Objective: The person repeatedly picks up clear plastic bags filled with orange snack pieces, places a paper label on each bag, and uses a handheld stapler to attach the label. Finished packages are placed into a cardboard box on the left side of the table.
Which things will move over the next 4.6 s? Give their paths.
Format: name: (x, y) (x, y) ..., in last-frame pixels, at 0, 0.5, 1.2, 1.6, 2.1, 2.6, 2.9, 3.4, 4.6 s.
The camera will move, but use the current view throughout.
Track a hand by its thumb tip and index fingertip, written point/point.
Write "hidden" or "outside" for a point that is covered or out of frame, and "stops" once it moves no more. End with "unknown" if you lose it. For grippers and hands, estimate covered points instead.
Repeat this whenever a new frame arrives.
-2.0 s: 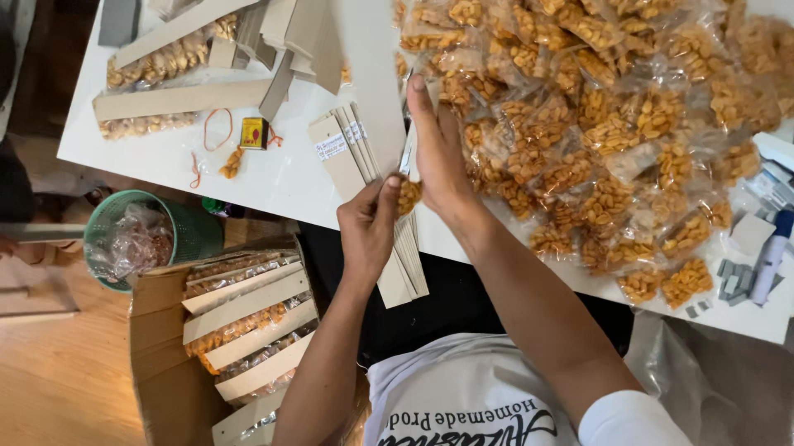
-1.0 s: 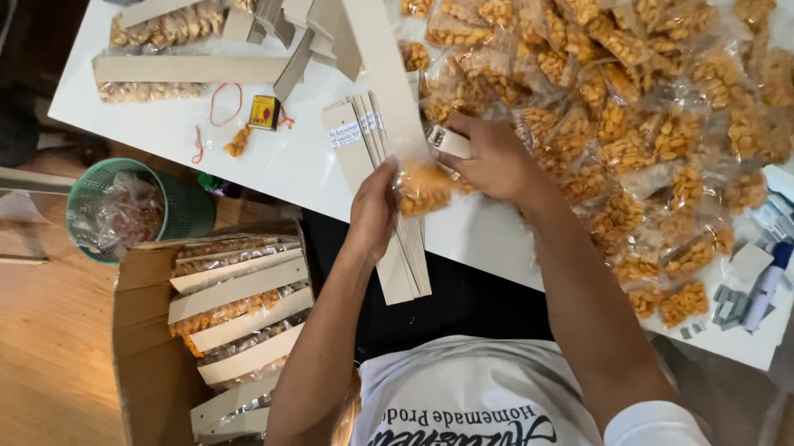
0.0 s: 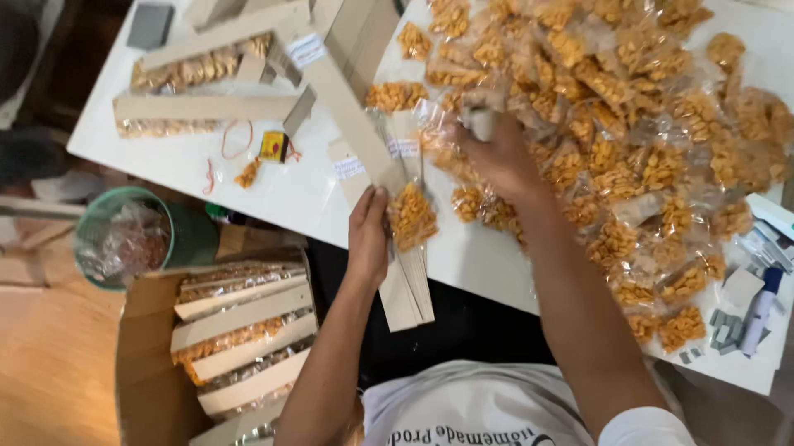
handheld stapler: (480, 121) (446, 130) (539, 100) (466, 143) (484, 115) (481, 149) (488, 120) (499, 133) (459, 98)
labelled cardboard strip: (351, 121) (381, 110) (390, 115) (416, 113) (445, 122) (432, 125) (442, 128) (435, 135) (440, 161)
clear bag of orange snacks: (417, 230) (429, 233) (446, 238) (450, 240) (456, 243) (462, 247) (465, 251) (473, 255) (480, 255)
clear bag of orange snacks: (443, 142) (428, 204) (441, 208) hidden hidden hidden hidden hidden hidden
clear bag of orange snacks: hidden hidden (489, 115) (445, 198) (458, 211) hidden hidden hidden hidden
left hand: (385, 194)/(382, 190) (409, 183)/(419, 203) (414, 187)/(407, 179) (425, 177)/(439, 184) (439, 190)/(450, 184) (415, 170)/(438, 171) (440, 176)/(435, 209) (439, 185)/(444, 192) (426, 178)/(432, 205)
right hand: (438, 142)/(453, 129) (419, 136)/(430, 137) (493, 109)/(496, 109) (442, 155)/(448, 141) (461, 116)/(474, 110) (463, 160)/(462, 143) (460, 121)/(460, 133) (487, 136)/(505, 130) (453, 97)/(445, 108)

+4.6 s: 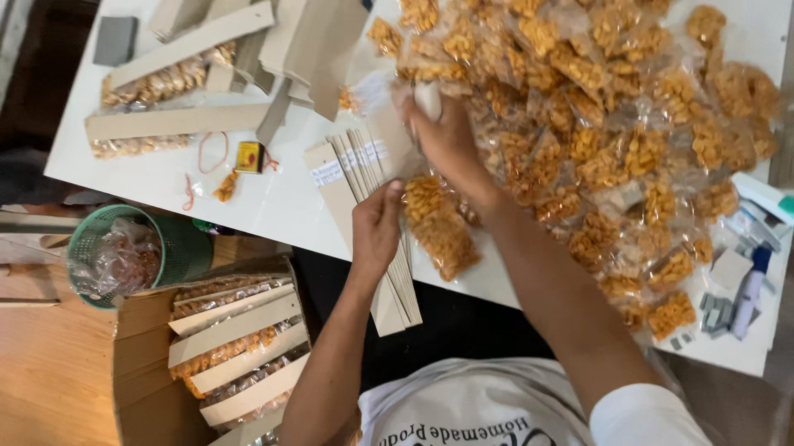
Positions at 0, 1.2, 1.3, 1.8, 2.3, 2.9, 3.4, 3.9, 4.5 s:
handheld stapler: (428, 100) (435, 137) (440, 136) (467, 124) (486, 123) (453, 97) (496, 78) (441, 126) (425, 118)
labelled cardboard strip: (412, 167) (428, 184) (432, 183) (404, 189) (406, 188) (426, 191) (420, 187) (413, 204) (425, 216)
clear bag of orange snacks: (458, 260) (460, 271) (465, 273) (467, 282) (465, 281) (465, 285) (466, 286) (464, 292) (467, 296)
clear bag of orange snacks: hidden hidden hidden hidden (464, 144) (432, 193) (428, 192) hidden hidden
clear bag of orange snacks: hidden hidden hidden hidden hidden hidden hidden (413, 180) (426, 199)
left hand: (397, 186)/(408, 212) (417, 195)/(428, 191) (417, 194)/(424, 206) (383, 174)/(387, 173) (385, 173)/(381, 166) (406, 173)/(406, 208) (396, 173)/(389, 191) (372, 166)/(411, 160) (412, 185)/(430, 183)
right hand: (422, 101)/(416, 111) (438, 89)/(419, 125) (435, 93)/(422, 119) (482, 127)/(472, 98) (452, 154)/(457, 143) (425, 103)/(424, 127) (486, 85)/(503, 66) (417, 146)/(425, 143) (442, 77)/(409, 113)

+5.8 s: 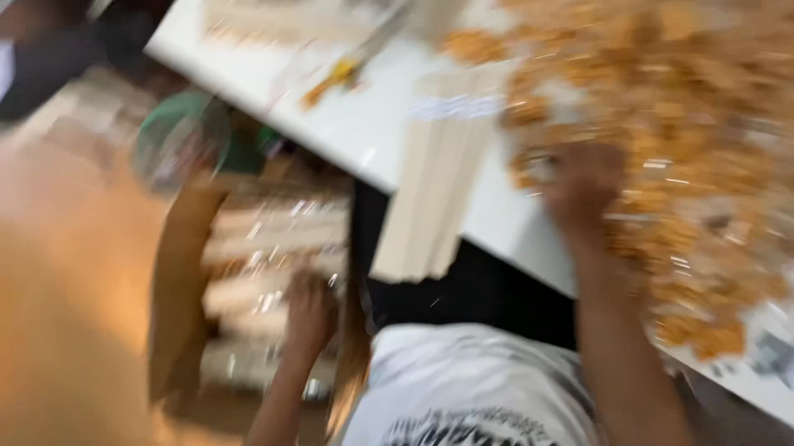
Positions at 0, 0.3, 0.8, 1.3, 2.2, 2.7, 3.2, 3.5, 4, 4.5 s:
handheld stapler: (541, 167) (532, 167) (540, 200) (519, 236) (525, 207) (567, 200) (654, 171) (686, 127) (636, 146) (617, 163)
labelled cardboard strip: (412, 180) (412, 180) (419, 180) (422, 191) (387, 121) (592, 54) (588, 56) (586, 52) (633, 77) (560, 56)
clear bag of orange snacks: hidden hidden hidden hidden (502, 219) (539, 222) (564, 198) (560, 179) (561, 200) (543, 195)
left hand: (331, 301)/(324, 280) (349, 251)/(343, 232) (412, 237)/(387, 203) (414, 245)/(397, 226) (416, 238)/(408, 224) (542, 176)/(562, 184) (560, 163)/(575, 152) (545, 161)/(557, 150) (549, 187)/(551, 178) (538, 151)/(552, 155)
right hand: (535, 168)/(549, 146) (530, 170)/(554, 151) (534, 199)/(533, 188) (535, 232)/(529, 218) (522, 217)/(534, 210) (564, 202)/(571, 175) (602, 169)/(627, 139) (633, 121)/(628, 118) (623, 137)/(623, 124) (594, 169)/(597, 167)

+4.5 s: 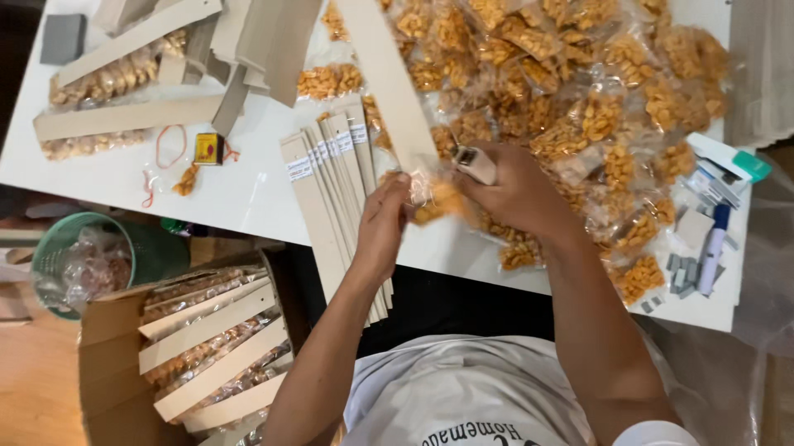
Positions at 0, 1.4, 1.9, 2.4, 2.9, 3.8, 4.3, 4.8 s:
handheld stapler: (475, 165) (449, 131) (473, 130) (490, 153) (440, 159) (458, 120) (444, 151) (424, 119)
labelled cardboard strip: (390, 81) (420, 75) (362, 97) (356, 104) (376, 104) (417, 102) (380, 108) (379, 105)
clear bag of orange snacks: (428, 211) hidden (415, 214) (416, 211) hidden hidden (422, 226) hidden
clear bag of orange snacks: (444, 198) (426, 189) (412, 200) (414, 200) hidden hidden hidden hidden
clear bag of orange snacks: hidden hidden hidden (468, 179) (418, 196) (424, 205) (418, 211) hidden
clear bag of orange snacks: hidden hidden hidden hidden hidden hidden (440, 184) (415, 200)
left hand: (405, 173)/(425, 169) (409, 174)/(416, 190) (385, 182)/(385, 175) (393, 182)/(395, 169) (393, 183)/(401, 173) (411, 189)/(425, 198) (386, 177)/(399, 175) (395, 186)/(413, 187)
right hand: (456, 178)/(461, 173) (461, 70)/(441, 108) (458, 137)/(487, 123) (492, 165)/(471, 126) (448, 188)/(426, 157) (441, 116)/(455, 121) (423, 160)/(430, 154) (409, 101)/(404, 130)

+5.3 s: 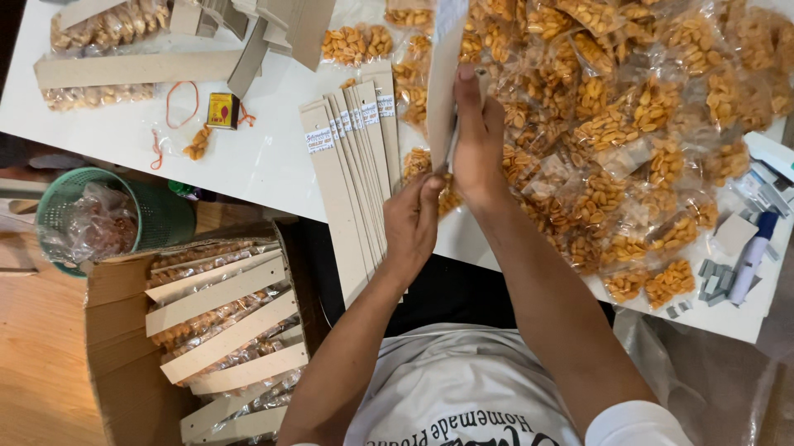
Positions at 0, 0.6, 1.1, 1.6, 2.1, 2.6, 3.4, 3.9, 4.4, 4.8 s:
handheld stapler: (462, 118) (549, 112) (473, 106) (499, 119) (545, 122) (487, 118) (544, 62) (458, 122) (475, 88) (511, 63)
labelled cardboard strip: (443, 84) (396, 88) (414, 91) (449, 125) (414, 102) (427, 106) (405, 97) (431, 97) (450, 104) (430, 107)
clear bag of orange snacks: hidden (449, 221) (445, 223) (466, 233) (461, 230) (466, 233) (462, 222) (465, 229) (468, 231) (475, 231)
clear bag of orange snacks: hidden (470, 156) (440, 176) (459, 194) hidden hidden hidden hidden hidden hidden
clear bag of orange snacks: hidden hidden hidden hidden (456, 164) (446, 169) (439, 162) hidden hidden hidden
left hand: (433, 181)/(446, 172) (409, 155)/(404, 147) (423, 152)/(442, 164) (437, 171)/(450, 173) (417, 153)/(412, 144) (426, 148)/(438, 152) (416, 146)/(426, 146) (415, 128)/(436, 130) (450, 146)/(444, 166) (431, 140)/(425, 177)
right hand: (464, 76)/(434, 110) (483, 133)/(491, 136) (439, 115)/(451, 119) (483, 105)/(461, 99) (494, 134)/(498, 125) (460, 126)/(469, 119) (511, 85)/(545, 40) (454, 140)/(448, 105) (485, 37)/(457, 72) (502, 81)/(521, 39)

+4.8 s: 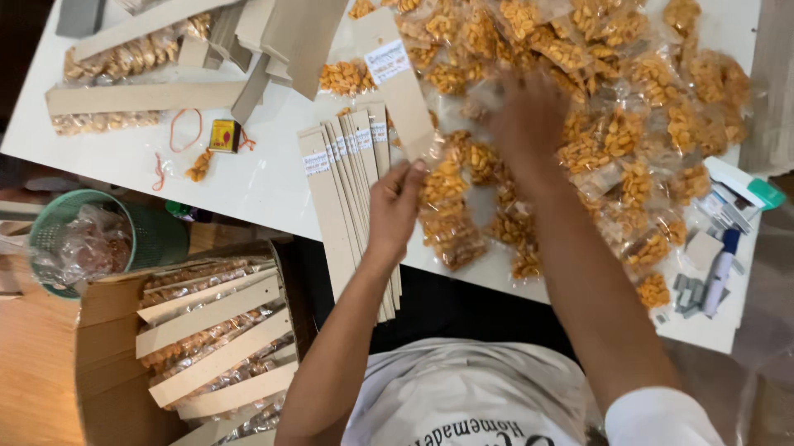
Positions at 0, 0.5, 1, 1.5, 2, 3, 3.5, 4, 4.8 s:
handheld stapler: (489, 99) (463, 124) (452, 124) (515, 112) (446, 83) (461, 103) (432, 88) (464, 96) (465, 294)
labelled cardboard strip: (417, 139) (420, 144) (440, 161) (405, 162) (419, 167) (415, 172) (419, 183) (426, 188) (401, 188)
clear bag of orange snacks: (462, 251) (462, 259) (464, 259) (460, 262) (459, 268) (464, 270) (463, 275) (470, 282) hidden
clear bag of orange snacks: hidden (433, 181) (444, 198) hidden hidden hidden hidden hidden hidden
clear bag of orange snacks: hidden hidden hidden (438, 154) (428, 171) (416, 173) hidden hidden hidden
clear bag of orange snacks: hidden hidden hidden hidden hidden (455, 144) (419, 171) (425, 178) (387, 159)
left hand: (419, 168)/(414, 202) (406, 154)/(426, 159) (436, 181)/(443, 186) (385, 158)/(387, 145) (395, 155)/(393, 191) (380, 146)/(384, 139) (388, 151)/(409, 164) (396, 157)/(412, 160) (362, 147)/(367, 144)
right hand: (482, 115)/(497, 79) (438, 142)/(443, 137) (452, 68)/(435, 106) (473, 119)/(473, 119) (417, 90)/(419, 105) (440, 129)/(448, 119) (404, 99)/(420, 113) (438, 93)/(434, 105) (472, 278)/(466, 270)

